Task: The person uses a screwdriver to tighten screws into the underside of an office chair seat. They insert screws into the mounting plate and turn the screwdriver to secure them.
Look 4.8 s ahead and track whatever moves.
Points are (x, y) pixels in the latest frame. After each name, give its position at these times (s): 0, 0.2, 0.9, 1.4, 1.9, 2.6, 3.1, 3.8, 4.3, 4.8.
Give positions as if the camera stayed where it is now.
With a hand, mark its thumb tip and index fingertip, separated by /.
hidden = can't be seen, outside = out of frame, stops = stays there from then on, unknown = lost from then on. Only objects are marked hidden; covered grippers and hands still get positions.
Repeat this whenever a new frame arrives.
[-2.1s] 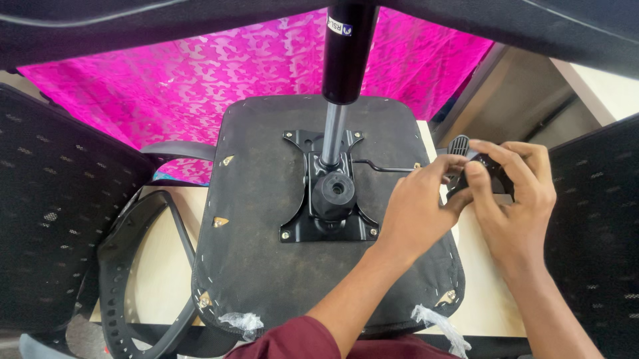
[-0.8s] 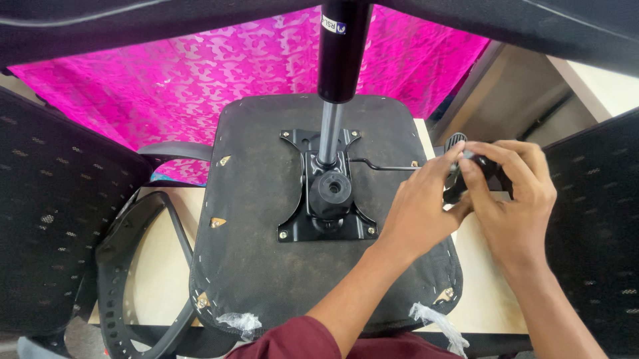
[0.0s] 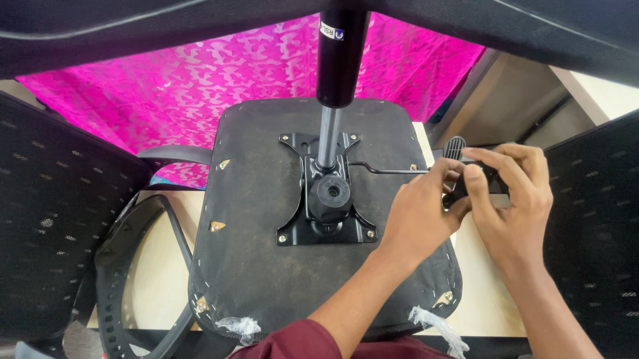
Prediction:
black-handled screwdriver: (457, 190) (461, 181) (467, 177) (458, 192) (458, 191) (459, 193) (463, 182) (463, 184) (466, 183) (460, 190)
left hand: (474, 200)/(463, 168) (476, 196)/(466, 154) (475, 193)/(465, 158) (473, 204)/(455, 159) (474, 203)/(459, 174) (476, 208)/(463, 175) (471, 196)/(461, 163) (473, 201)/(463, 163) (477, 200)/(467, 160) (478, 206)/(461, 167)
right hand: (471, 171)/(475, 150) (478, 170)/(476, 145) (485, 169)/(483, 143) (462, 167)/(471, 149) (477, 169)/(472, 146) (467, 171)/(476, 153) (486, 174)/(482, 146) (489, 172)/(482, 147) (485, 172)/(484, 150) (472, 168)/(481, 152)

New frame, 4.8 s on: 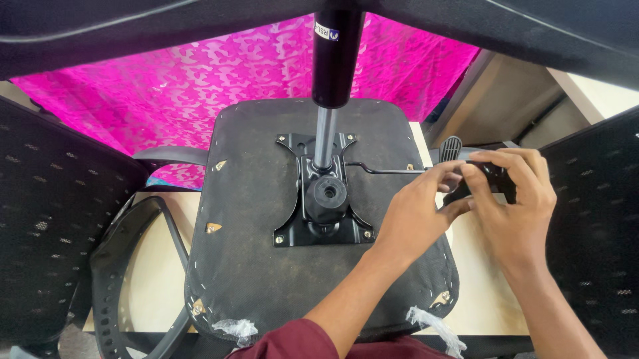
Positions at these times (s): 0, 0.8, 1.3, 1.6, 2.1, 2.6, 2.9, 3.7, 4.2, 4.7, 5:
black-handled screwdriver: (457, 189) (456, 189) (460, 191) (469, 182) (467, 184) (466, 182) (461, 186) (464, 183) (472, 190) (463, 189) (459, 186)
left hand: (474, 205)/(458, 166) (472, 203)/(462, 164) (475, 202)/(464, 171) (473, 198)/(468, 170) (468, 198)/(463, 172) (467, 197)/(459, 176) (473, 198)/(459, 175) (454, 206)/(450, 182) (415, 256)/(415, 217) (418, 261)/(412, 212) (418, 262)/(413, 213)
right hand: (468, 168)/(477, 151) (471, 164)/(474, 144) (472, 167)/(481, 156) (494, 174)/(487, 150) (491, 177)/(486, 151) (491, 177)/(489, 152) (471, 173)/(484, 159) (482, 172)/(475, 144) (487, 168)/(503, 150) (495, 169)/(486, 137) (475, 164)/(482, 141)

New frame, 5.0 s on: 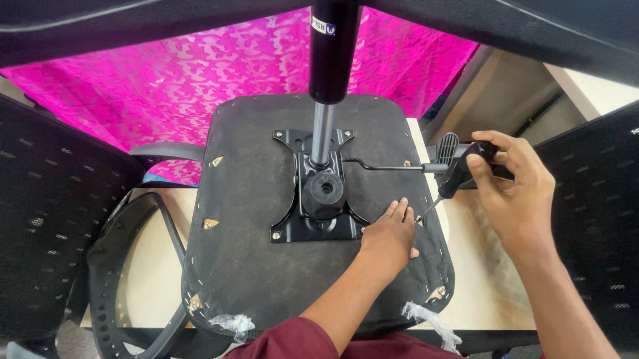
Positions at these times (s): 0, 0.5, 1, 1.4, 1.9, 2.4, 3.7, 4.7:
right hand: (470, 158)/(477, 135) (480, 159)/(475, 129) (465, 155)/(480, 133) (486, 151)/(488, 127) (472, 156)/(485, 132) (480, 153)/(484, 129) (476, 148)/(467, 121) (465, 164)/(478, 141)

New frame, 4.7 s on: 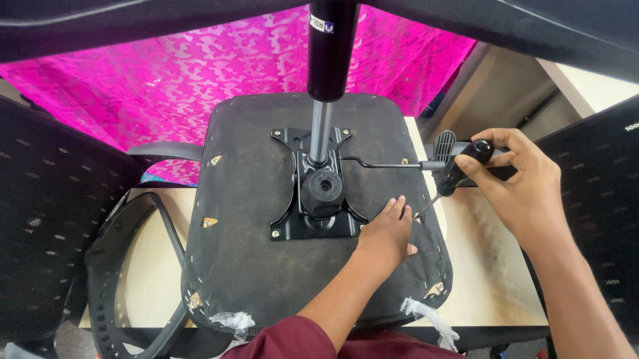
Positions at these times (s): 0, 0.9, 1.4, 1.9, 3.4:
black-handled screwdriver: (452, 178) (457, 184) (403, 214) (333, 250) (315, 255)
left hand: (413, 253)/(407, 208) (423, 247)/(410, 201) (356, 237)/(353, 232) (295, 256)/(293, 251) (270, 225)/(226, 153)
right hand: (462, 163)/(475, 140) (465, 155)/(495, 147) (445, 192)/(440, 186) (357, 264)/(356, 235) (427, 200)/(451, 117)

